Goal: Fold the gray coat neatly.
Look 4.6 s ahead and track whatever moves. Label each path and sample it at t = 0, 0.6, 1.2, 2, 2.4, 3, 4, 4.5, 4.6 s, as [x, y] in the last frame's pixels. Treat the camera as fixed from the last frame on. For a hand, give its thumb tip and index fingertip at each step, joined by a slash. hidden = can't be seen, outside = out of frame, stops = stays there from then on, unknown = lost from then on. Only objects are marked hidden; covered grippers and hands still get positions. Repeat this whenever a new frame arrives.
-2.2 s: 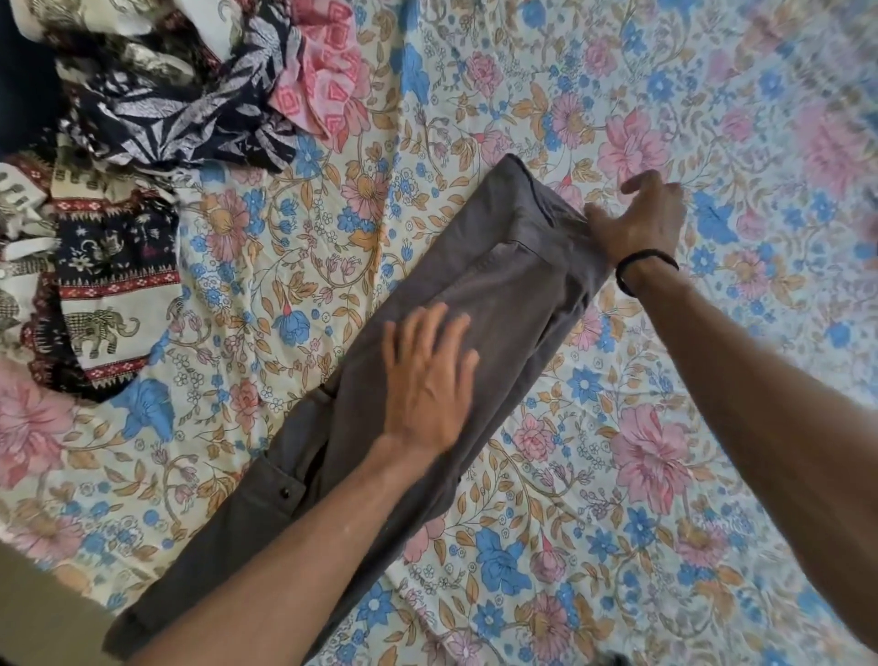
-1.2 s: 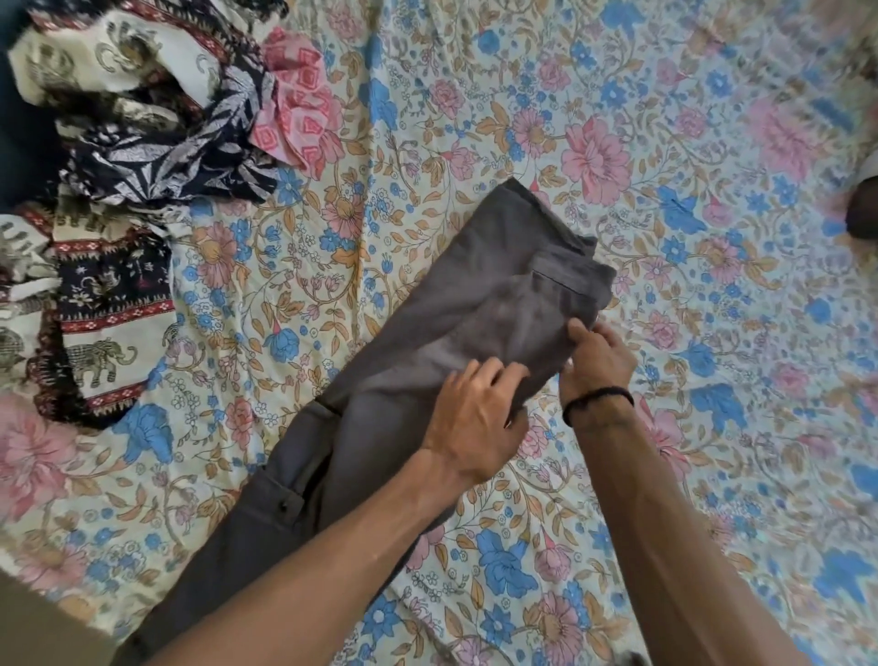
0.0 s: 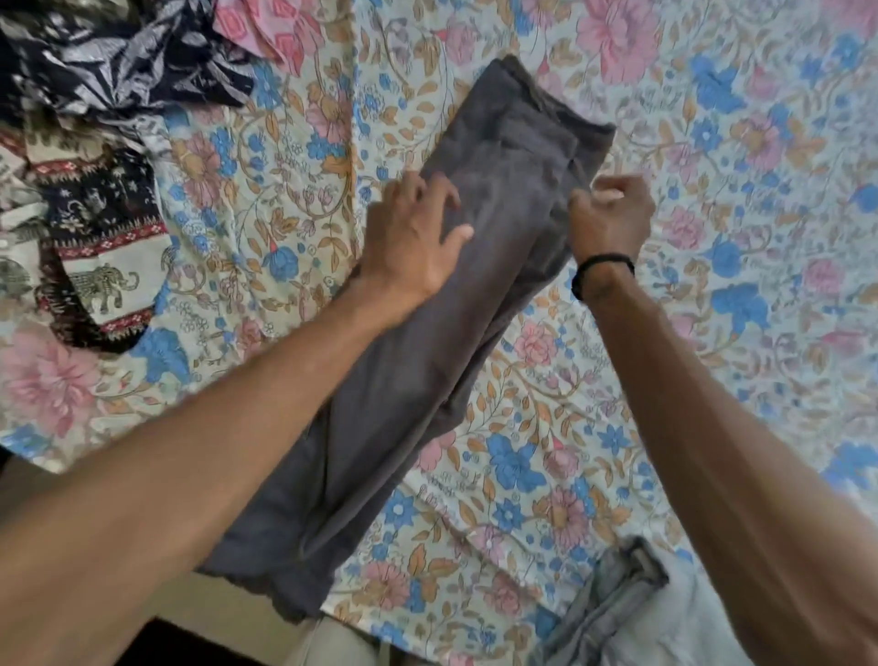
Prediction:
dark gray coat: [418, 343] [402, 336] [401, 347] [378, 349] [388, 348] [388, 322] [412, 320] [401, 334] [405, 328]
left hand: [473, 236]/[448, 208] [408, 395]/[396, 373] [412, 389]/[392, 378] [401, 414]/[386, 380] [386, 409]/[376, 399] [480, 304]/[479, 273] [501, 96]/[494, 74] [522, 120]/[492, 110] [520, 116]/[512, 98]
right hand: [580, 198]/[592, 190] [442, 404]/[437, 401] [430, 381]/[415, 399] [429, 401]/[421, 409] [426, 397]/[421, 404] [563, 201]/[584, 199] [564, 178]/[577, 173] [549, 158]/[566, 158] [561, 157]/[575, 136]

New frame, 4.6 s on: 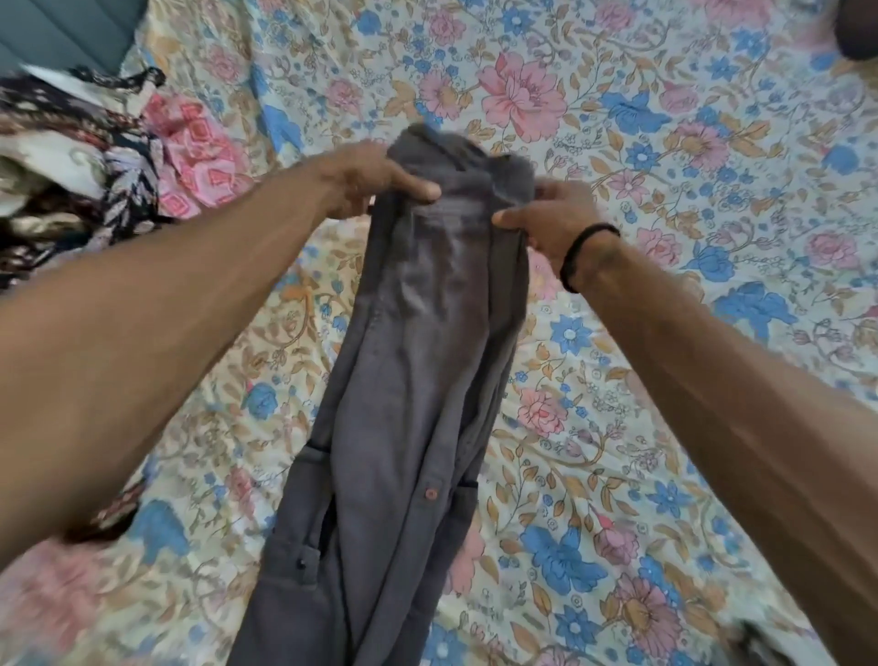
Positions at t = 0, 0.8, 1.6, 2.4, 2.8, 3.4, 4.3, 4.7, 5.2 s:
dark gray coat: [391, 439] [366, 557] [344, 569] outside [397, 442] [377, 437] [374, 392] [390, 385] [401, 419]
left hand: [441, 204]/[432, 189] [358, 427]/[360, 422] outside outside [363, 305]/[374, 308] [300, 446]/[291, 448] [334, 443]/[336, 420] [338, 415]/[325, 396] [362, 405]/[379, 430]
right hand: [496, 226]/[504, 203] [412, 491]/[406, 463] outside outside [487, 362]/[478, 374] [339, 531]/[434, 530] [339, 436]/[420, 382] [368, 420]/[405, 361] [450, 399]/[450, 399]

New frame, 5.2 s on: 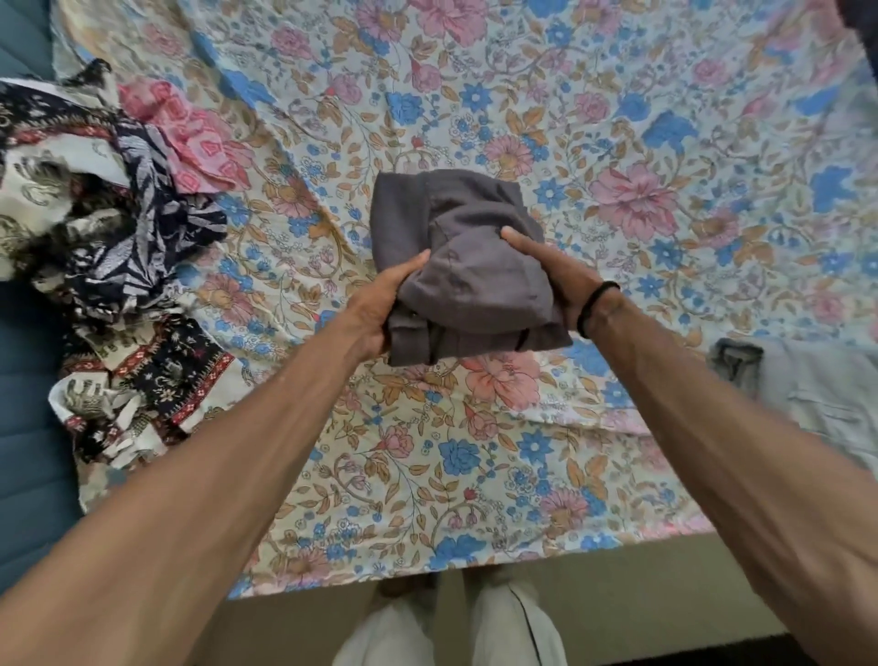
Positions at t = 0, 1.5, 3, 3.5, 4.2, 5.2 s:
dark gray coat: [466, 268] outside outside [859, 408] [843, 380] [845, 433]
left hand: [442, 258]/[454, 280] outside/[837, 358] outside [812, 353]/[772, 336] [782, 386]/[675, 367] outside
right hand: [500, 234]/[488, 253] [850, 468]/[836, 478] [865, 470]/[851, 453] [842, 458]/[818, 453] [822, 385]/outside [791, 403]/[735, 352]

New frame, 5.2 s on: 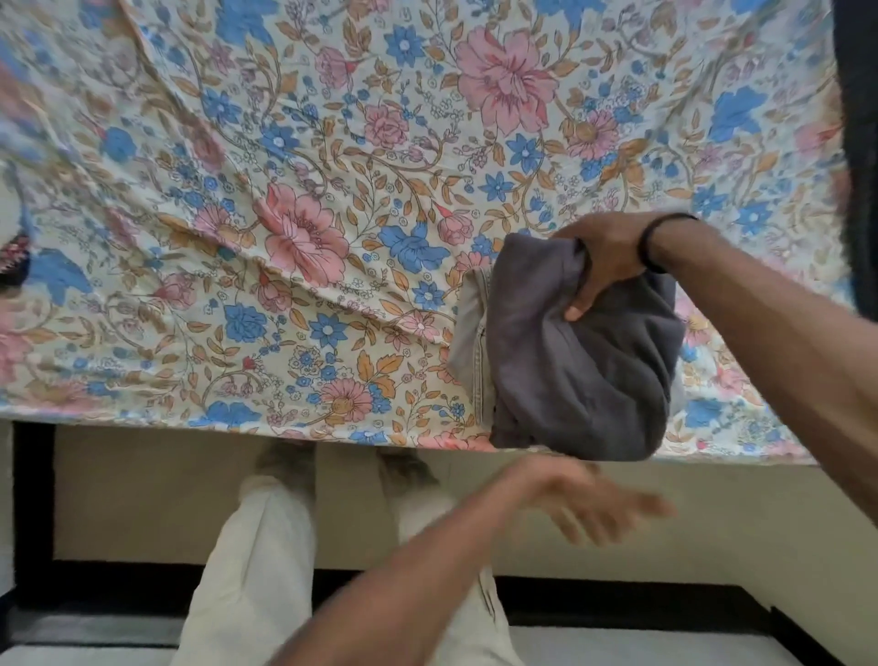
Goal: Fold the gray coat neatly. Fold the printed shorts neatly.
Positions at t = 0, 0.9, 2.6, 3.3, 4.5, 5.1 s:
dark gray coat: [583, 350] [572, 349] [168, 245] [168, 245] hidden hidden
elephant-print shorts: [11, 254] [11, 254] outside outside hidden hidden
left hand: [673, 489]/[635, 516] [438, 365]/[433, 364] outside outside unknown
right hand: [566, 321]/[546, 265] [575, 346]/[665, 317] [104, 328]/[96, 329] [48, 338]/[42, 266] unknown

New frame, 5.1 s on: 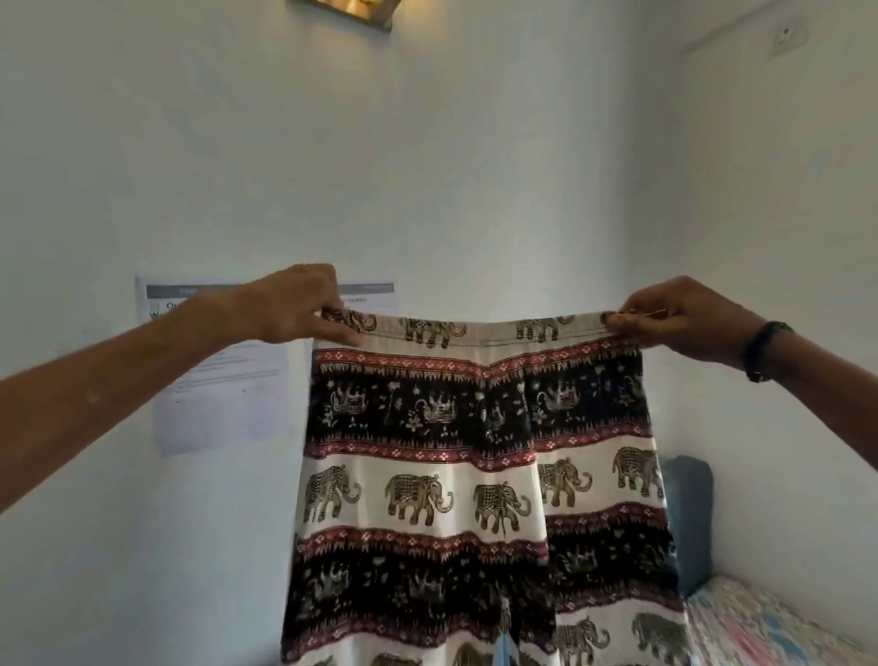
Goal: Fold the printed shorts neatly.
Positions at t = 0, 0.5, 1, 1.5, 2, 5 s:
elephant-print shorts: [480, 501] [450, 440] [456, 422] [456, 462] [446, 555] hidden
left hand: [368, 339]/[325, 336] [333, 284]/[330, 275] [348, 254]/[345, 255] [458, 282]/[471, 292] [446, 337]/[441, 334] unknown
right hand: [611, 322]/[622, 337] [552, 285]/[557, 287] [595, 258]/[603, 267] unknown

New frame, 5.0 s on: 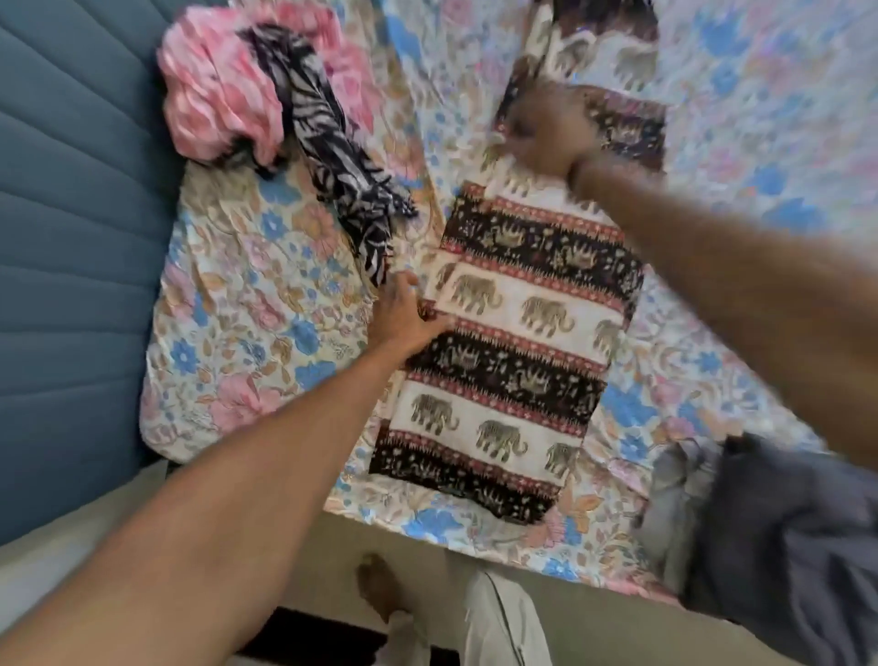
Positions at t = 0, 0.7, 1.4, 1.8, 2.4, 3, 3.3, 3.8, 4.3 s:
elephant-print shorts: hidden [518, 283] [491, 405] [500, 357] [508, 317] [496, 368] [475, 431] [484, 399] [486, 391]

